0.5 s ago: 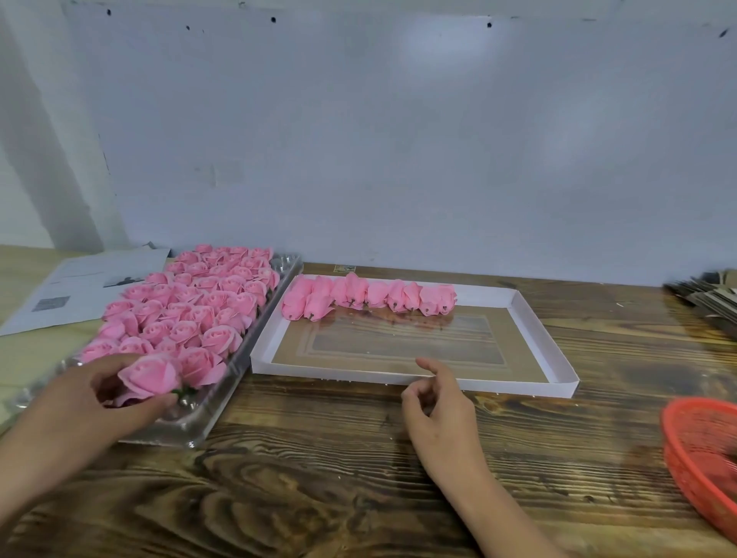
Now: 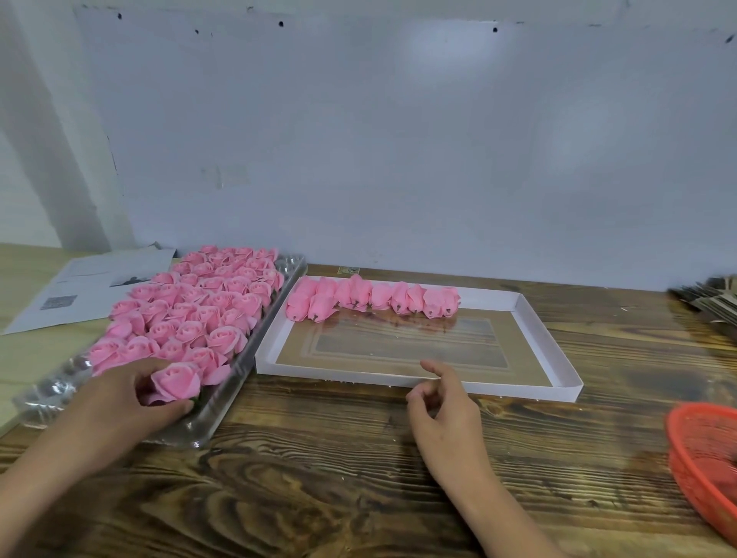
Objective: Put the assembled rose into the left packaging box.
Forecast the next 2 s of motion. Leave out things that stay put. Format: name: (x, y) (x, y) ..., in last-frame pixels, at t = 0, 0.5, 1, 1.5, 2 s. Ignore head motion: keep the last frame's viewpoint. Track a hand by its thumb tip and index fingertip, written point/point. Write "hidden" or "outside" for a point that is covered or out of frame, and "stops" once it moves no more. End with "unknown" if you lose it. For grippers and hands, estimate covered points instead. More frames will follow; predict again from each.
left hand: (190, 419)/(184, 389) (189, 421)/(182, 389) (179, 417)/(183, 387) (188, 418)/(196, 380) (190, 420)/(181, 405)

